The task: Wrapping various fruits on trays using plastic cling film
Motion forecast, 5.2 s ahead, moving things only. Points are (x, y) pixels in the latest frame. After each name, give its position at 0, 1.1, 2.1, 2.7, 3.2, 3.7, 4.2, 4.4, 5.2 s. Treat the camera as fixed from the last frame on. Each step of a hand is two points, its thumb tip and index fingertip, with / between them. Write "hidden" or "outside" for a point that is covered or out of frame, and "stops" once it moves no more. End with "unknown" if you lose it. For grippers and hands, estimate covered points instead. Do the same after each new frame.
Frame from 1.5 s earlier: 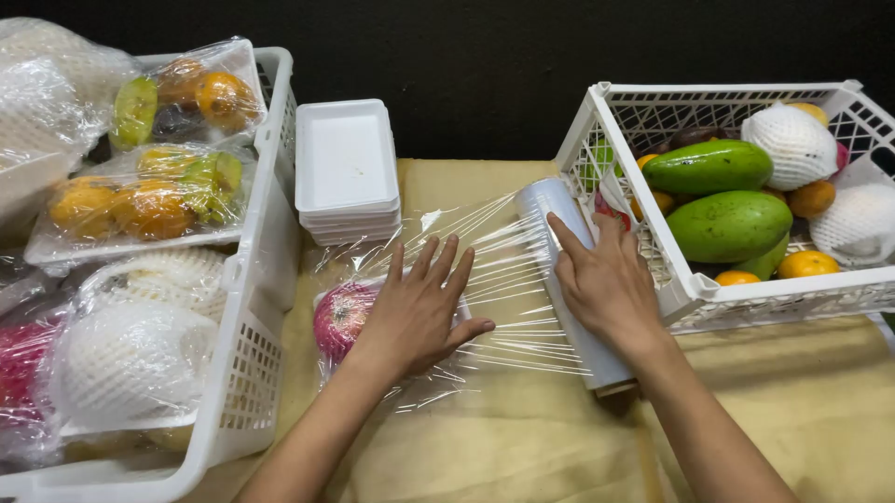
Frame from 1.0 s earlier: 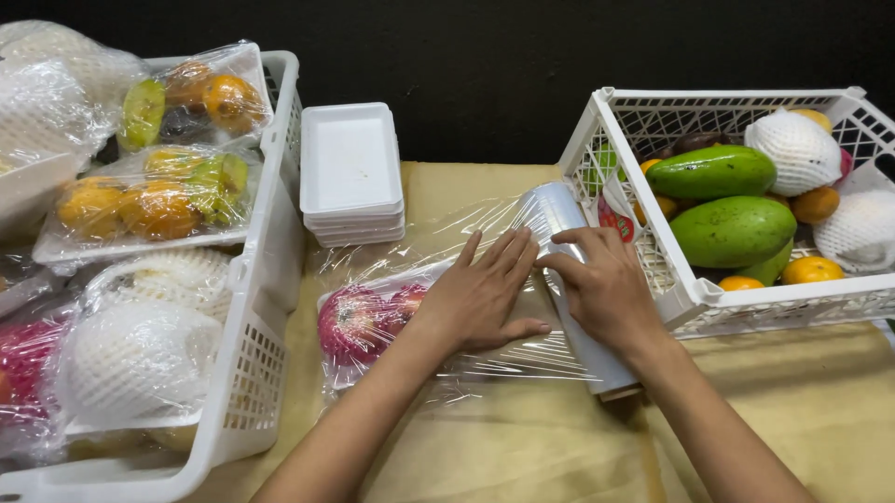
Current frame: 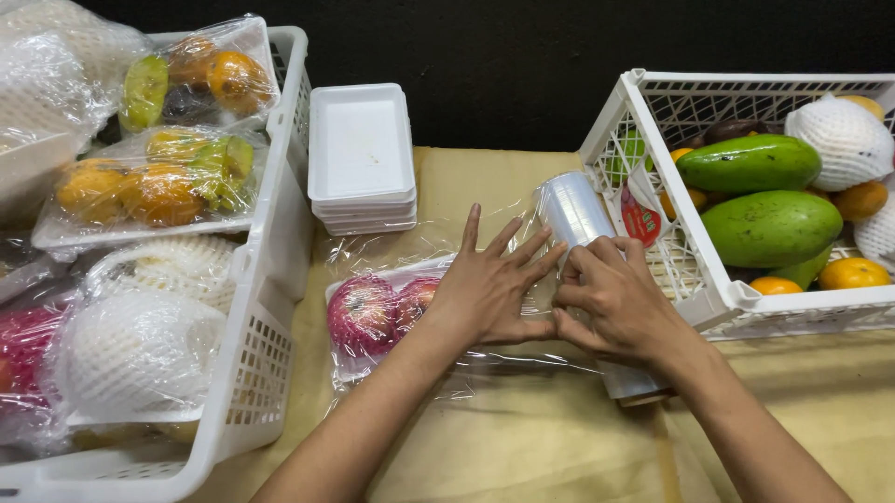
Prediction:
left hand: (558, 328)/(564, 246) (563, 332)/(542, 307) (556, 384)/(539, 365) (556, 398)/(543, 396) (572, 424)/(567, 407) (565, 310)/(569, 300) (521, 281)/(520, 266) (508, 267)/(508, 255) (506, 253)/(510, 228)
right hand: (547, 310)/(574, 312) (563, 290)/(562, 290) (557, 297)/(552, 290) (558, 295)/(558, 293) (560, 292)/(558, 291) (566, 290)/(561, 285) (552, 281)/(556, 251) (566, 263)/(563, 263) (545, 243)/(550, 233)

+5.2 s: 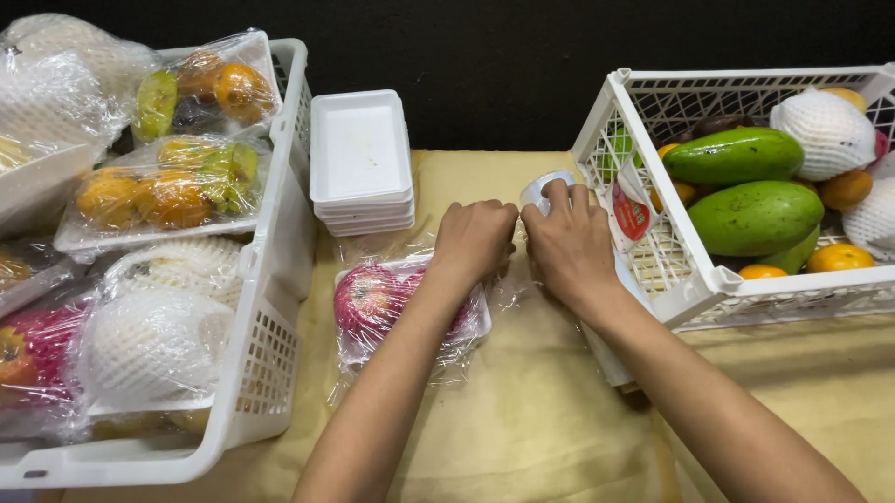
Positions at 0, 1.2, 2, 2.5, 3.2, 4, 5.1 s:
tray of red apples in pink netting and cling film: (406, 303) (406, 303) (406, 303) (406, 303) (406, 303) (406, 310) (440, 314)
left hand: (501, 249)/(504, 225) (472, 216)/(469, 212) (493, 218)/(495, 219) (484, 191)/(474, 194) (514, 222)/(490, 177) (470, 227)/(456, 234) (467, 202)/(449, 217)
right hand: (538, 238)/(542, 228) (518, 218)/(522, 207) (528, 216)/(526, 223) (529, 231)/(524, 206) (510, 304)/(501, 309) (533, 299)/(517, 310) (499, 303)/(514, 273)

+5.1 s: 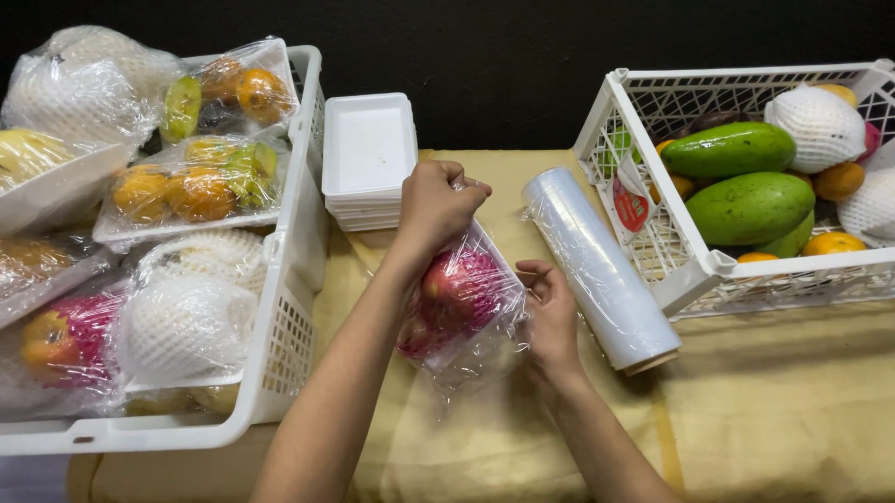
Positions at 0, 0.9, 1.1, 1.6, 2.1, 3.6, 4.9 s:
tray of red apples in pink netting and cling film: (454, 296) (450, 299) (444, 299) (448, 305) (447, 308) (468, 298) (475, 308)
left hand: (477, 194)/(461, 209) (475, 200)/(463, 212) (473, 207)/(459, 214) (468, 229)/(481, 228) (483, 223)/(481, 227) (423, 256)/(425, 248) (438, 269)/(435, 269)
right hand: (508, 291)/(521, 263) (439, 296)/(501, 198) (437, 295)/(496, 188) (440, 305)/(475, 210) (453, 308)/(483, 197) (496, 312)/(507, 278) (526, 271)/(524, 270)

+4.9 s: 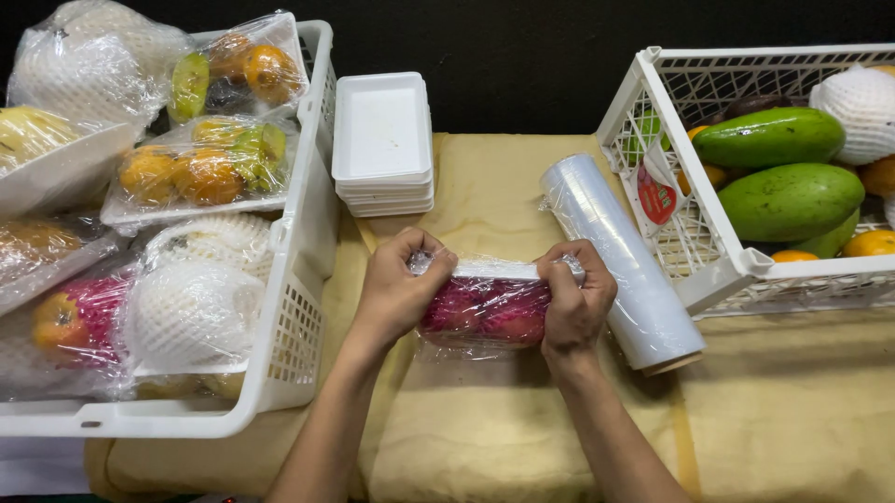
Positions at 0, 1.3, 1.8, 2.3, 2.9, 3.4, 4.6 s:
tray of red apples in pink netting and cling film: (488, 300) (502, 305) (482, 251) (472, 232) (495, 277) (497, 279) (501, 290)
left hand: (450, 259)/(447, 259) (485, 285)/(495, 275) (417, 282)/(416, 245) (454, 250)/(430, 224) (476, 303)/(489, 234) (493, 267)/(487, 242) (479, 252)/(498, 239)
right hand: (543, 264)/(542, 263) (543, 269)/(526, 248) (570, 255)/(561, 236) (536, 270)/(530, 243) (545, 244)/(543, 198) (565, 216)/(546, 236) (565, 243)/(563, 224)

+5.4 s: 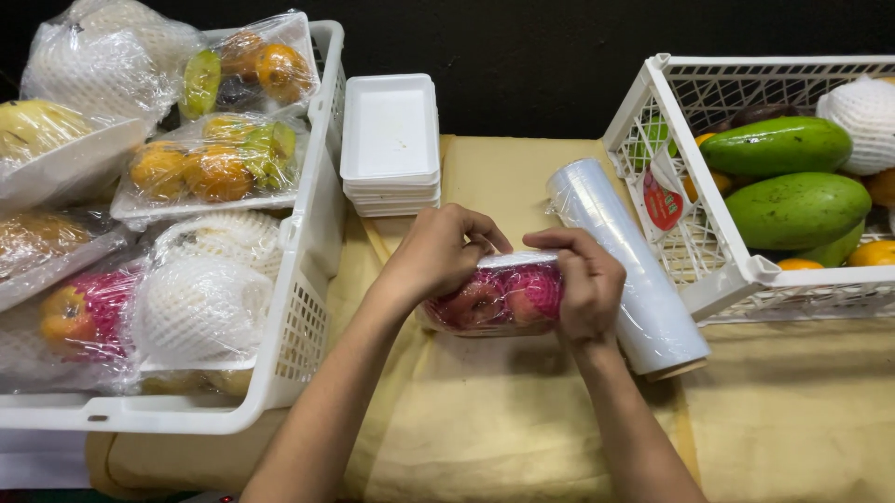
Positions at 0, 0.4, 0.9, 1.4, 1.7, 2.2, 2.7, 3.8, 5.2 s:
tray of red apples in pink netting and cling film: (498, 292) (494, 294) (491, 296) (496, 290) (500, 291) (496, 284) (449, 235) (196, 32) (211, 50)
left hand: (484, 249)/(508, 252) (486, 252)/(501, 241) (472, 256)/(476, 249) (468, 224)/(464, 220) (470, 259)/(484, 254) (454, 252)/(458, 209) (503, 336)/(436, 272) outside/(127, 13) (453, 334)/(448, 306)
right hand: (563, 258)/(530, 237) (527, 251)/(527, 250) (526, 249)/(526, 250) (526, 243)/(532, 245) (525, 242)/(528, 241) (552, 231)/(543, 237) (558, 245)/(511, 240) (518, 282)/(503, 282) (442, 153)/(453, 172)

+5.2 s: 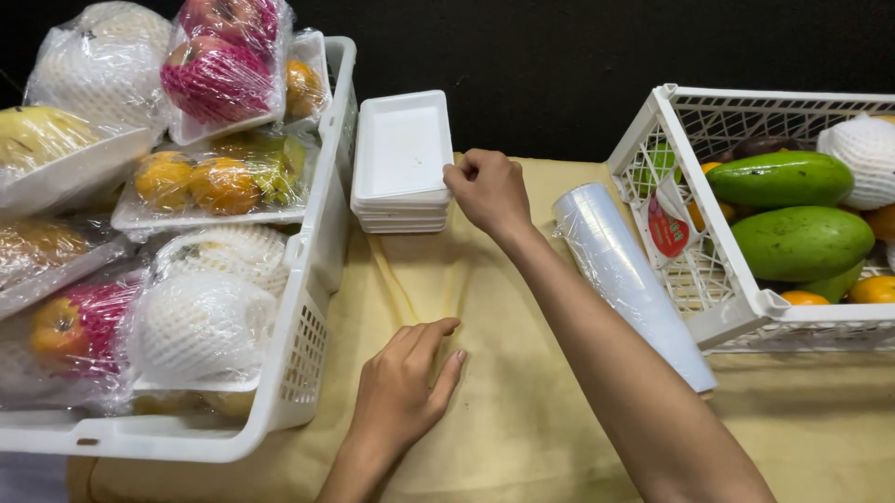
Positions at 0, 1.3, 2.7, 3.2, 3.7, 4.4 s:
white foam tray: (403, 145) (504, 306) (497, 307) (494, 303) (490, 307) (500, 312)
slender green mango: (779, 180) (779, 180) (788, 166) (856, 101) (502, 247) (489, 253)
left hand: (460, 355)/(454, 326) (522, 345)/(528, 305) (514, 316)/(512, 282) (466, 255)/(479, 226) (425, 239)/(444, 230) (446, 232)/(448, 225)
right hand: (453, 170)/(463, 190) (692, 349)/(683, 344) (759, 181)/(801, 144) outside/(826, 85) (503, 289)/(498, 214) (483, 288)/(490, 229)

